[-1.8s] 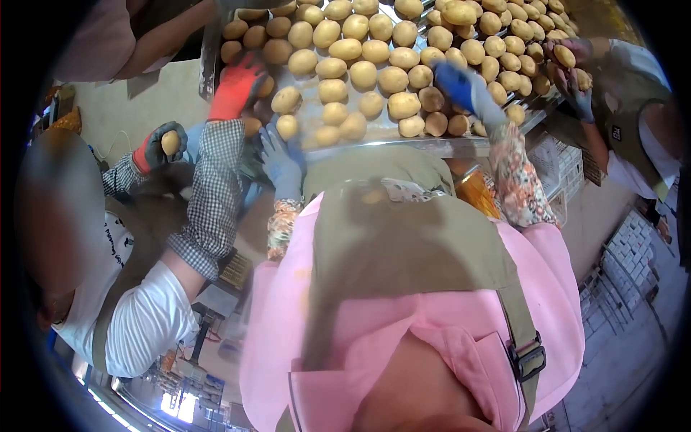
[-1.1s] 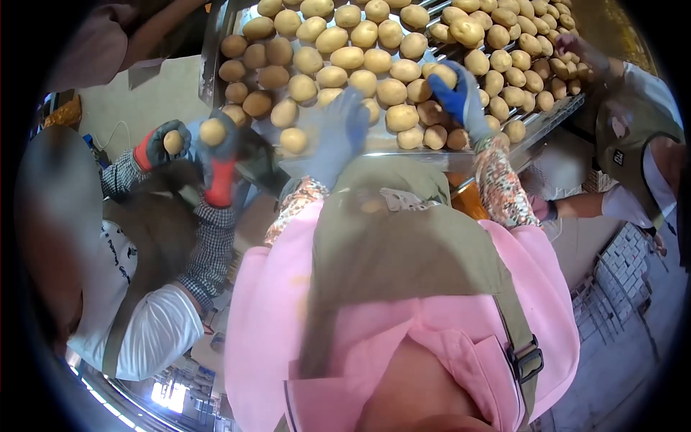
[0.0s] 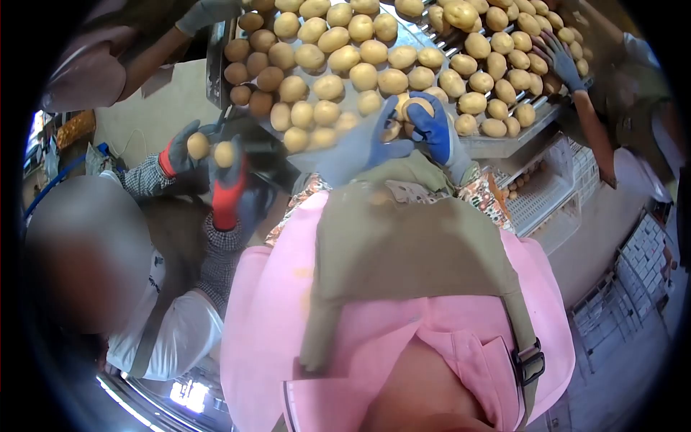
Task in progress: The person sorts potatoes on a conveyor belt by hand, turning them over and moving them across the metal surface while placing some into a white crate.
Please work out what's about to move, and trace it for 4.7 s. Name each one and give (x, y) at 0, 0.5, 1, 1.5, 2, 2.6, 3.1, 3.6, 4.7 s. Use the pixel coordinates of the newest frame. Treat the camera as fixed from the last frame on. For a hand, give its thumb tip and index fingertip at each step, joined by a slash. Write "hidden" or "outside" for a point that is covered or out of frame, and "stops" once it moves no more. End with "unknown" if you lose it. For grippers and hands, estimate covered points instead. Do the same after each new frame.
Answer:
oval yellow potato: (416, 108) (395, 125) (407, 142) (359, 128) (320, 138) hidden hidden hidden hidden
smooth yellow potato: hidden hidden hidden hidden (396, 114) (390, 119) (368, 137) (359, 134) (347, 156)
left hand: (402, 136)/(395, 102) (401, 150)/(390, 112) (392, 148)/(390, 134) (350, 143)/(342, 115) (326, 147)/(298, 123) (328, 154)/(294, 133) (386, 155)/(367, 115) (371, 148)/(352, 125) (320, 121)/(346, 120)
right hand: (409, 113)/(410, 99) (407, 143)/(409, 110) (413, 147)/(402, 133) (370, 138)/(371, 116) (419, 128)/(414, 120) (393, 110)/(382, 120) (398, 130)/(376, 147) (371, 117)/(370, 106) (352, 142)/(341, 133)

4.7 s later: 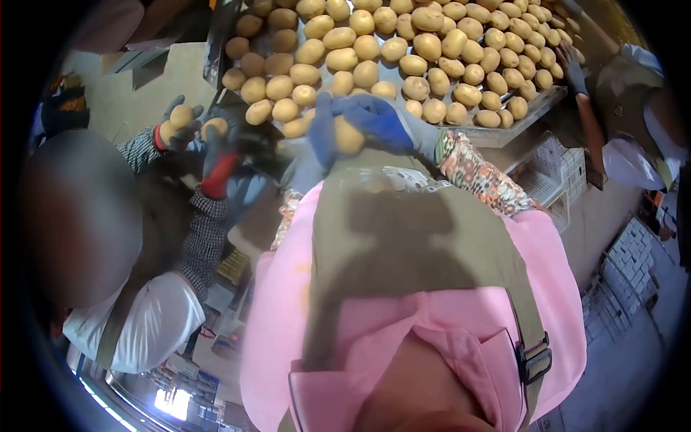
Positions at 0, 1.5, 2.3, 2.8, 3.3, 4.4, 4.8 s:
large lumpy potato: (428, 19) outside (461, 84) hidden hidden hidden hidden
left hand: (320, 99)/(346, 101) (353, 89)/(338, 63) (332, 114)/(312, 90) (319, 121)/(307, 97) (318, 121)/(298, 99) (334, 118)/(327, 95) (299, 127)/(283, 111)
right hand: (356, 114)/(344, 107) outside (424, 97)/(427, 76) (482, 146)/(476, 143) (385, 104)/(377, 88) (367, 122)/(356, 111) (422, 104)/(415, 88)

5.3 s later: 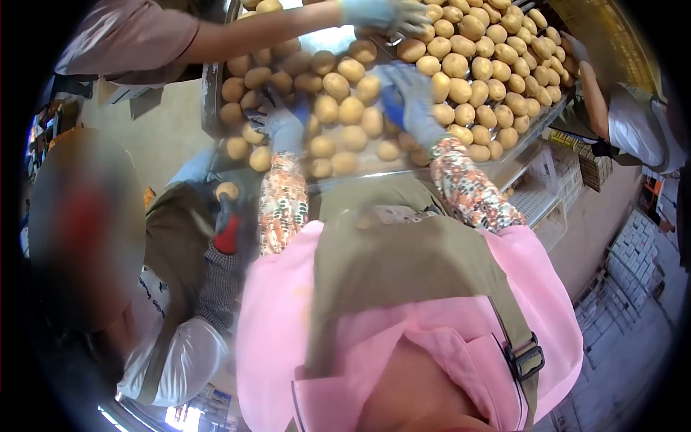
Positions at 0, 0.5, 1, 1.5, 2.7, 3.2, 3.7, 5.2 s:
oblong yellow potato: hidden hidden hidden hidden hidden hidden (347, 152) (366, 150)
left hand: (307, 93)/(266, 85) (330, 127)/(295, 108) (303, 136)/(280, 133) (361, 110)/(337, 90) (366, 112)/(365, 98) (365, 121)/(357, 111) (336, 144)/(353, 134) (377, 160)/(354, 133)
right hand: (383, 94)/(381, 79) (389, 69)/(394, 47) (413, 111)/(406, 102) (404, 104)/(398, 95) (436, 136)/(433, 118) (458, 113)/(459, 100) (362, 159)/(356, 131) (398, 150)/(394, 126)

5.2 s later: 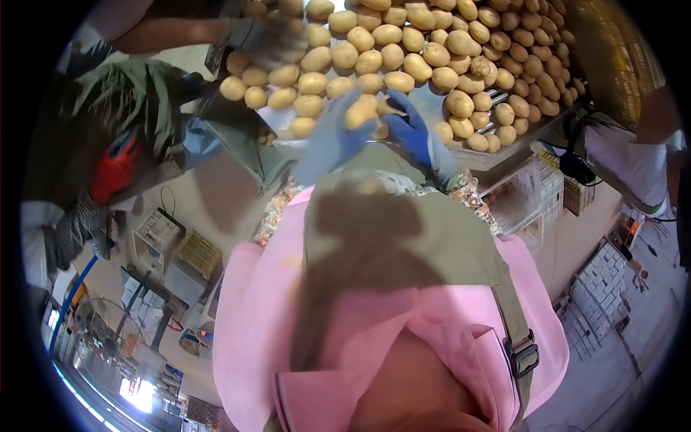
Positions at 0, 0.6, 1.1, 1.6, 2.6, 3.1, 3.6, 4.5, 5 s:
rough blemished potato: (480, 67) (480, 67) (475, 83) (474, 114) hidden hidden hidden hidden hidden
large round yellow potato: hidden hidden hidden hidden hidden (307, 117) (350, 136) (350, 141) (349, 129)
left hand: (372, 124)/(352, 92) (331, 101)/(327, 88) (331, 110)/(329, 98) (351, 116)/(367, 97) (305, 92)/(310, 70) (327, 113)/(320, 91) (367, 156)/(348, 116) (334, 130)/(348, 124) (325, 76)/(317, 59)
right hand: (395, 120)/(395, 95) (487, 69)/(494, 63) (495, 81)/(466, 76) (458, 130)/(466, 105) (401, 118)/(401, 94) (381, 119)/(375, 98) (371, 118)/(352, 118) (369, 122)/(345, 127) (366, 127)/(350, 133)

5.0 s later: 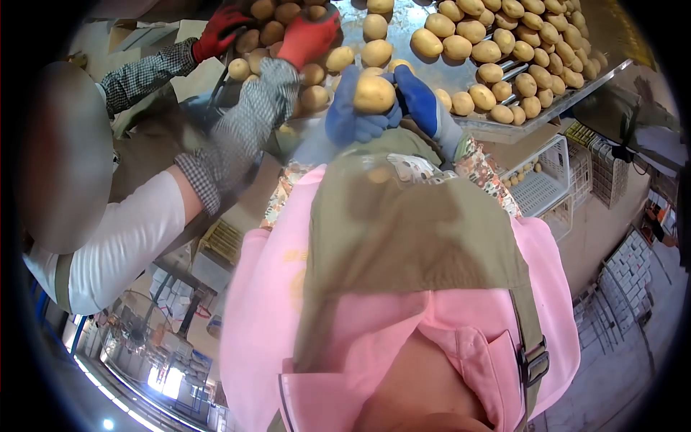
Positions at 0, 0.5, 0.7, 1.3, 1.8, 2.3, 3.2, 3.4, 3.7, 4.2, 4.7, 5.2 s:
large round yellow potato: (373, 94) (327, 83) hidden hidden hidden hidden hidden hidden hidden hidden hidden hidden
left hand: (346, 43)/(336, 27) (342, 79)/(330, 79) (352, 83)/(342, 63) (271, 100)/(256, 88) (344, 63)/(318, 40) (309, 87)/(285, 71) (367, 55)/(349, 30) (327, 86)/(315, 63) (305, 65)/(285, 44) (334, 54)/(316, 27) (316, 83)/(287, 71) (317, 72)/(293, 57)
right hand: (390, 79)/(374, 88) (427, 71)/(425, 56) (396, 100)/(392, 83) (395, 92)/(399, 76) (421, 38)/(417, 17) (354, 100)/(342, 79) (408, 81)/(410, 61) (456, 61)/(460, 43) (383, 85)/(377, 68) (421, 47)/(421, 29) (393, 80)/(393, 62) (479, 39)/(487, 29)

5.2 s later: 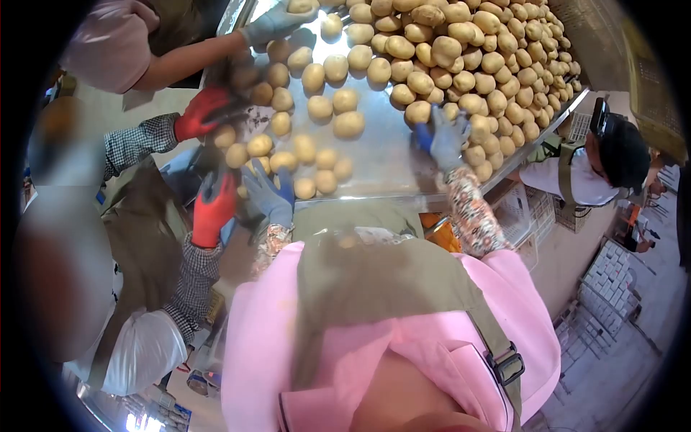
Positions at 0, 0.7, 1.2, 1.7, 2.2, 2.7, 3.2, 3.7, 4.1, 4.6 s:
long blemished potato: hidden hidden hidden hidden hidden (374, 90) (396, 184) (397, 184) (391, 182) (410, 195)
round yellow potato: hidden hidden hidden hidden hidden hidden hidden (353, 150) (358, 195) (416, 218)
left hand: (278, 168)/(256, 154) (299, 155)/(289, 135) (284, 170)/(255, 161) (281, 161)/(262, 145) (258, 137)/(262, 125) (316, 178)/(319, 166) (276, 161)/(281, 146) (290, 186)/(300, 165) (369, 211)/(355, 176) (383, 214)/(392, 187)
right hand: (426, 121)/(435, 107) (409, 66)/(432, 45) (348, 189)/(339, 170) (345, 178)/(354, 153) (310, 48)/(311, 25) (368, 110)/(369, 87) (412, 189)/(395, 177) (394, 194)/(398, 168) (397, 194)/(389, 170) (429, 207)/(411, 190)

